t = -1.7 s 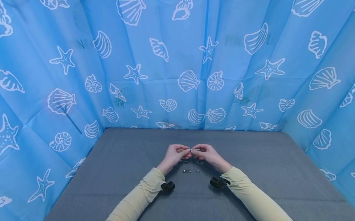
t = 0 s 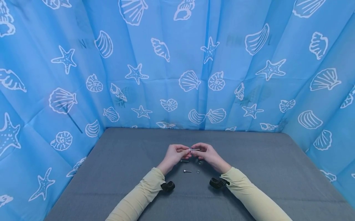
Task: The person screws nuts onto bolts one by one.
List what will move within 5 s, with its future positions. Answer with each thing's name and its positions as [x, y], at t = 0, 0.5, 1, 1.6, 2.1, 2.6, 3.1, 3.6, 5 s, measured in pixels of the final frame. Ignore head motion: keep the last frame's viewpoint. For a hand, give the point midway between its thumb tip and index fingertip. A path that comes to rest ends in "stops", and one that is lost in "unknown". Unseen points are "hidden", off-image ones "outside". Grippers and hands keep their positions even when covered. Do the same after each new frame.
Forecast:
left hand: [194, 150] [194, 150] [191, 148] [190, 148] [190, 148] [190, 147] [187, 151] [185, 156] [186, 160]
right hand: [195, 150] [195, 151] [198, 148] [197, 148] [197, 149] [199, 147] [205, 152] [205, 158] [205, 158]

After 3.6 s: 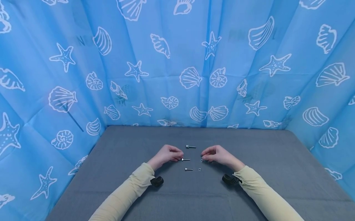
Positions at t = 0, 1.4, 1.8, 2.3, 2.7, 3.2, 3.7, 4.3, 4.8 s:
medium silver bolt: [185, 160] [186, 159] [188, 152] [193, 147] stops
medium silver hex nut: [202, 160] [204, 157] [202, 151] [199, 147] stops
left hand: [186, 154] [187, 158] [189, 153] [193, 149] stops
right hand: [206, 157] [207, 157] [205, 151] [203, 146] stops

